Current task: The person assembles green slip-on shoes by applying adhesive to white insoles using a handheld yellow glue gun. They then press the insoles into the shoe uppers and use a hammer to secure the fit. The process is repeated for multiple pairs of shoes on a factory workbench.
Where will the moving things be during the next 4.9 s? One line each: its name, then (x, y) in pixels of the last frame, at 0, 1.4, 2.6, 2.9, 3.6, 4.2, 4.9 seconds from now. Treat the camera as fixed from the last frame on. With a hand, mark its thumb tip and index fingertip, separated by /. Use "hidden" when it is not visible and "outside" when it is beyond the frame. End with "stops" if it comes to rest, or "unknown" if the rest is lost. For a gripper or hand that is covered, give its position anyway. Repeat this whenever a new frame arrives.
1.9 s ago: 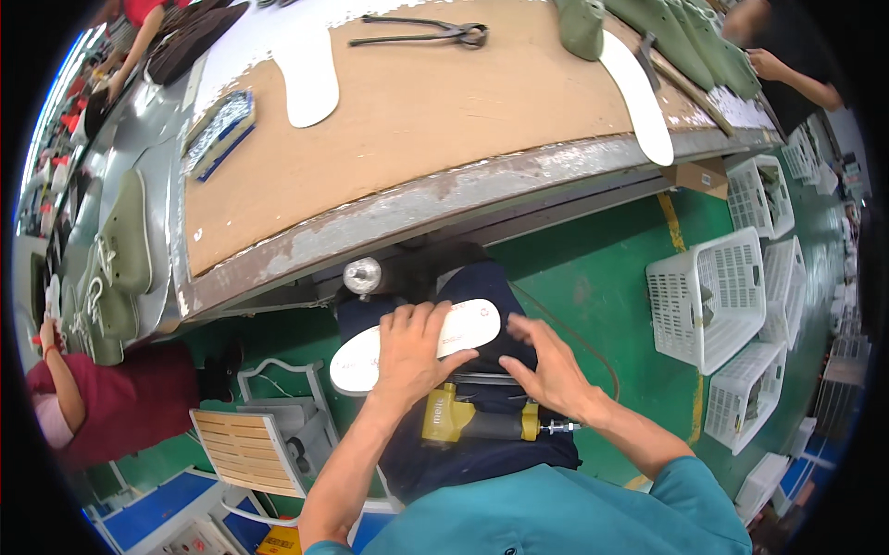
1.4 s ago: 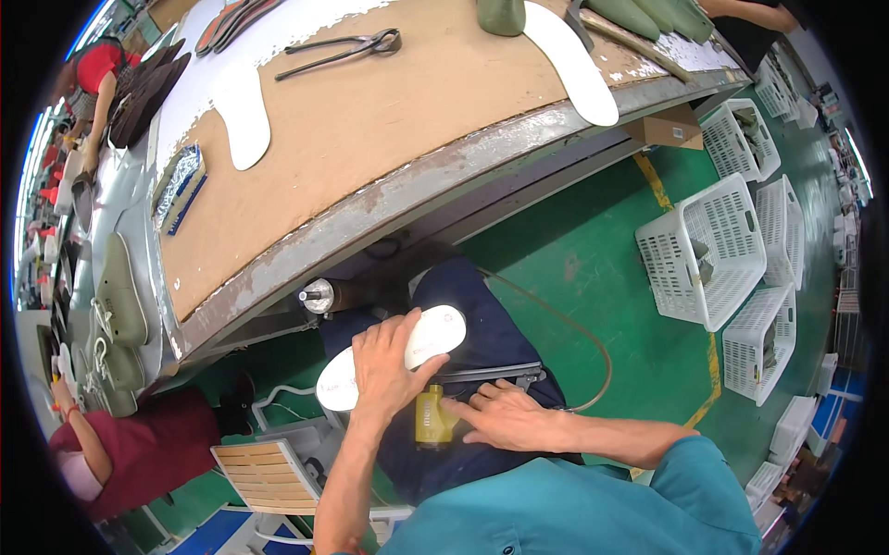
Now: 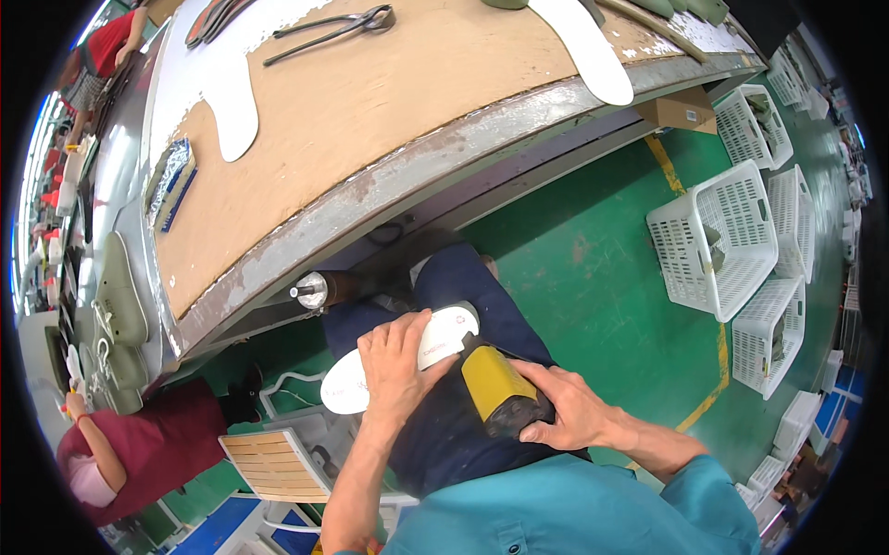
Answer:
yellow pneumatic gun: (497, 388) (412, 405) (453, 428) (455, 407) stops
white insole: (400, 359) (397, 339) (404, 332) (387, 365) hidden hidden hidden
white insole: (231, 105) (231, 105) (231, 105) (231, 105) (231, 105) (227, 89) (206, 362)
white insole: (586, 44) (586, 44) (586, 44) (586, 44) (586, 44) (586, 44) (592, 25)
left hand: (447, 358)/(427, 313) (397, 395)/(358, 362) (403, 376)/(357, 338) (386, 423)/(336, 388) (176, 311)/(121, 307) (178, 298)/(132, 296) (256, 401)/(287, 344)
right hand: (511, 441)/(511, 359) (427, 452)/(417, 382) (477, 470)/(453, 400) (497, 315)/(467, 338) (227, 235)/(229, 194) (283, 88)/(280, 79) (570, 87)/(592, 55)

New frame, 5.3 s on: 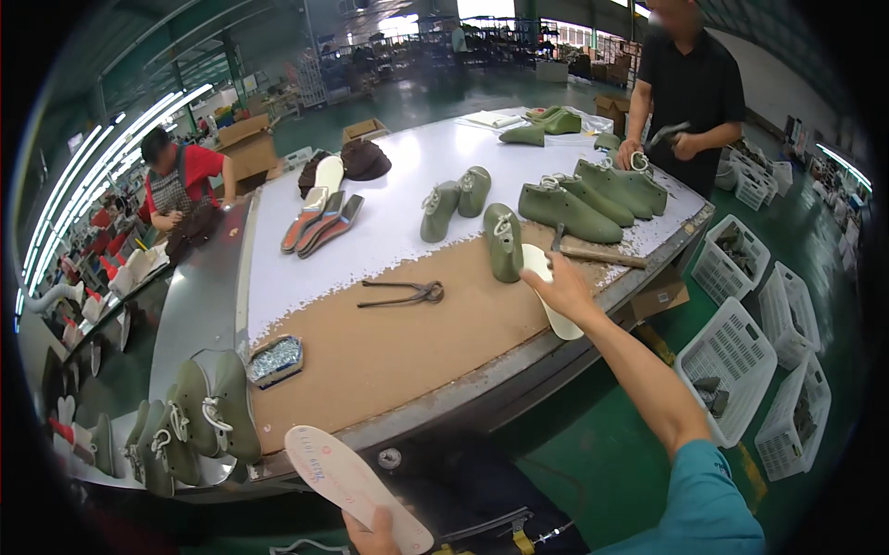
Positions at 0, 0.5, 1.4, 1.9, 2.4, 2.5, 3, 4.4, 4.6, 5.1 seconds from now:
white insole: (354, 488) (367, 510) (393, 485) (357, 365) stops
white insole: (550, 291) (550, 291) (550, 291) (546, 281) (534, 279) (535, 281) (542, 278) (378, 451) (372, 521) (417, 518)
white insole: hidden hidden hidden hidden hidden hidden (520, 304) (438, 332) stops
green laced shoe last: (503, 241) (476, 274) (481, 363) (436, 360) (422, 367) (424, 371) (412, 379) (365, 485) (350, 482) (402, 502)
left hand: (384, 508)/(367, 493) (392, 523)/(374, 499) (355, 495)/(394, 467) (356, 385)/(332, 364) (457, 369)/(403, 337) (448, 375)/(399, 339) (408, 402)/(364, 354) outside/(342, 524) outside (457, 516)/(448, 490)
right hand: (524, 279)/(544, 256) (499, 288)/(512, 275) (529, 374)/(514, 375) (542, 320)/(555, 298) (565, 311)/(567, 302) (564, 313)/(565, 305) (560, 305)/(563, 304) (406, 554)/(408, 503) (436, 510)/(415, 489) (474, 504)/(450, 481)

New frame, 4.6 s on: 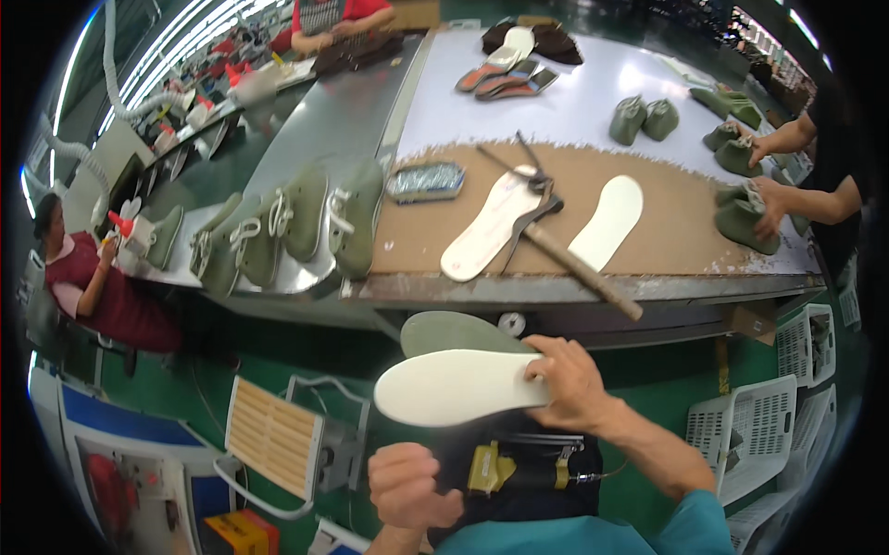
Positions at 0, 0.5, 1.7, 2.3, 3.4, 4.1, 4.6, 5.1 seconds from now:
yellow pneumatic gun: (514, 469) (514, 469) (514, 469) (501, 467) (572, 434) (532, 441) (497, 435) (499, 434)
white insole: (463, 386) (487, 401) (507, 388) (516, 389) (513, 389) (517, 389) (507, 389) (505, 386)
green laced shoe last: (458, 334) (479, 379) hidden hidden hidden hidden hidden hidden
left hand: (469, 488)/(428, 485) (523, 416)/(535, 385) (541, 416)/(541, 367) (532, 417)/(542, 369) (531, 416)/(545, 370) (507, 418)/(519, 371) (477, 420)/(472, 372) (467, 419)/(458, 384)
right hand: (526, 400)/(530, 368) (540, 412)/(536, 378) (543, 416)/(550, 373) (504, 486)/(504, 452) (563, 466)/(577, 426) (528, 474)/(546, 433) (501, 472)/(509, 426) (501, 471)/(512, 426)

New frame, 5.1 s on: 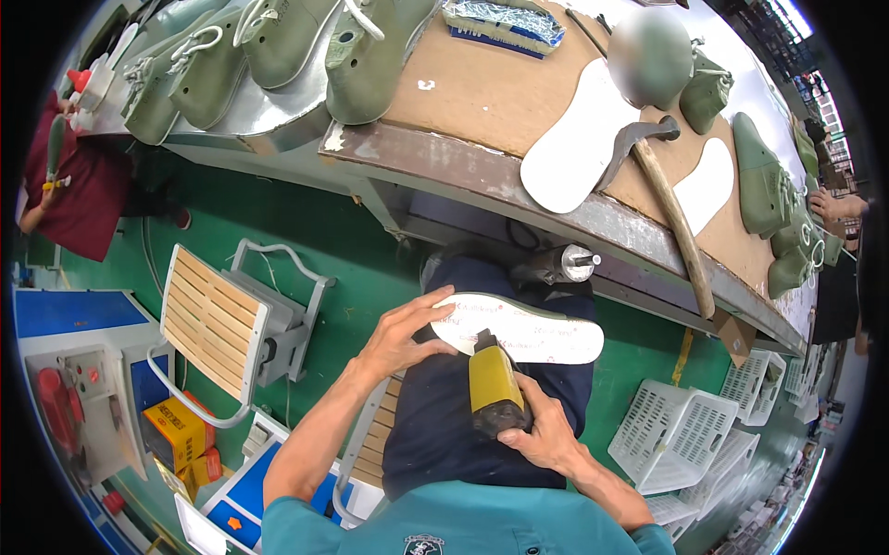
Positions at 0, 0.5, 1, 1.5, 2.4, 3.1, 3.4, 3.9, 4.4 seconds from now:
yellow pneumatic gun: (495, 388) (491, 387) (482, 423) (494, 424) stops
white insole: (579, 139) (579, 139) (579, 139) (579, 139) (579, 139) (590, 117) (586, 126) (587, 117) (586, 49)
white insole: (517, 329) (517, 329) (531, 315) (546, 398) hidden hidden hidden hidden hidden
white insole: (704, 186) (704, 186) (704, 186) (704, 186) (704, 186) (713, 180) (709, 187) (719, 208) (715, 214)
green laced shoe last: hidden hidden hidden (559, 370) (442, 25) (459, 15) stops
left hand: (451, 351)/(453, 307) (452, 350)/(454, 308) (488, 316)/(489, 268) (476, 369)/(496, 340) (429, 68)/(373, 29) (562, 196)/(559, 144) (557, 198)/(555, 145) (548, 185)/(562, 139) (466, 138)/(510, 86)
right hand: (489, 438)/(507, 376) (481, 437)/(505, 376) (486, 468)/(508, 407) (642, 374)/(571, 380) (603, 197)/(620, 152) (675, 198)/(678, 175) (663, 212)/(676, 189) (698, 290)/(709, 253) (705, 304)/(720, 263)

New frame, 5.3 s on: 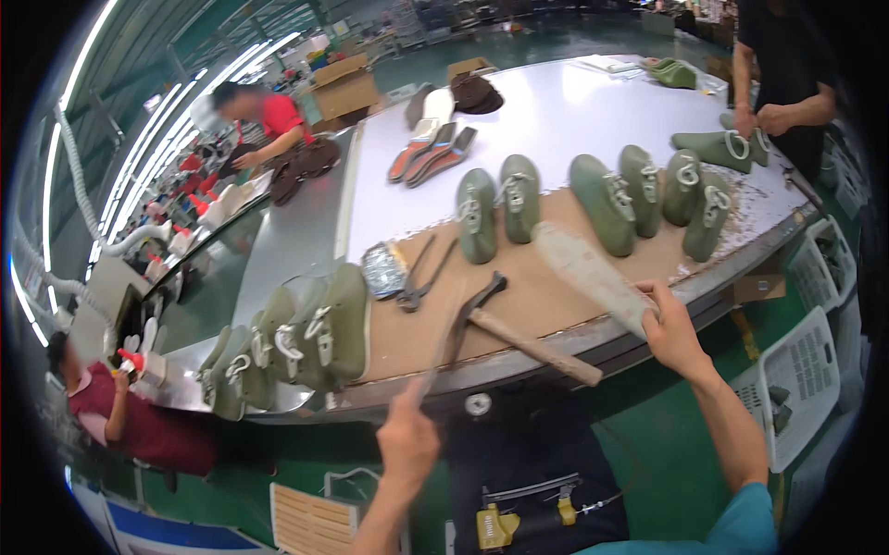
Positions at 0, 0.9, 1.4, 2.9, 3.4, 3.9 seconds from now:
white insole: (444, 344) (600, 277) (600, 277) (595, 267) (601, 272) (494, 365)
white insole: (594, 277) (708, 351) (610, 320) (561, 296) stops
green laced shoe last: (476, 215) (472, 205) (465, 218) (429, 445) (454, 451) (466, 445)
left hand: (419, 415)/(413, 384) (485, 234)/(450, 212) (469, 225)/(448, 190) (402, 495)/(445, 454) (426, 498)/(473, 460) (443, 484)/(470, 449)
right hand: (641, 318)/(633, 292) (691, 426)/(667, 389) (650, 384)/(655, 366) (607, 319)/(630, 286) (632, 302)/(647, 297) (539, 424)/(545, 408)

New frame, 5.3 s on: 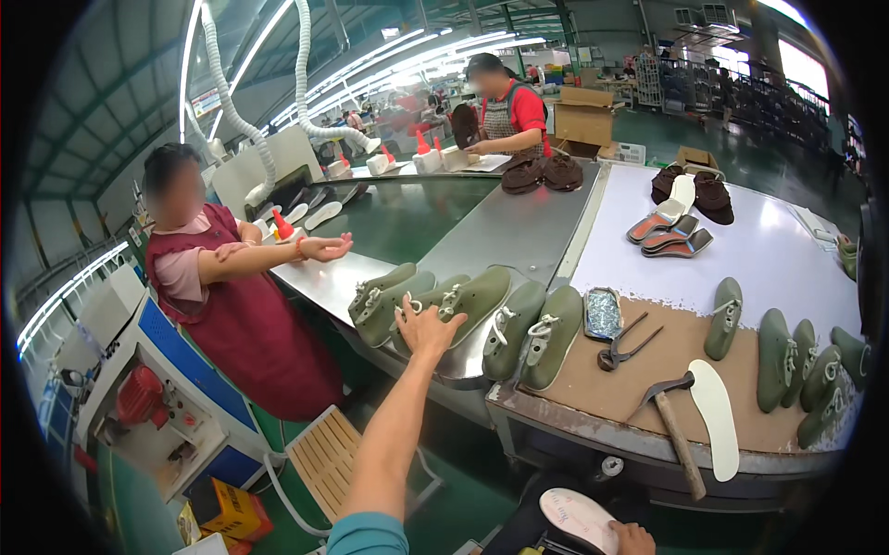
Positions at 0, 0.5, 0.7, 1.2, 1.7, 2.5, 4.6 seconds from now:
green laced shoe last: (472, 302) (469, 309) (470, 309) (468, 307) (466, 308) (416, 283) hidden
green laced shoe last: (431, 302) (432, 302) (436, 302) (433, 297) (426, 301) (383, 290) hidden
left hand: (466, 317)/(437, 311) (458, 327)/(432, 323) (452, 326)/(424, 318) (447, 325)/(417, 317) (447, 325)/(417, 318) (495, 322)/(479, 301) (595, 537)/(614, 502)
right hand: outside/(616, 523) outside/(609, 524) outside/(610, 525) outside/(609, 524) outside/(612, 523) outside/(619, 523) outside/(597, 554)

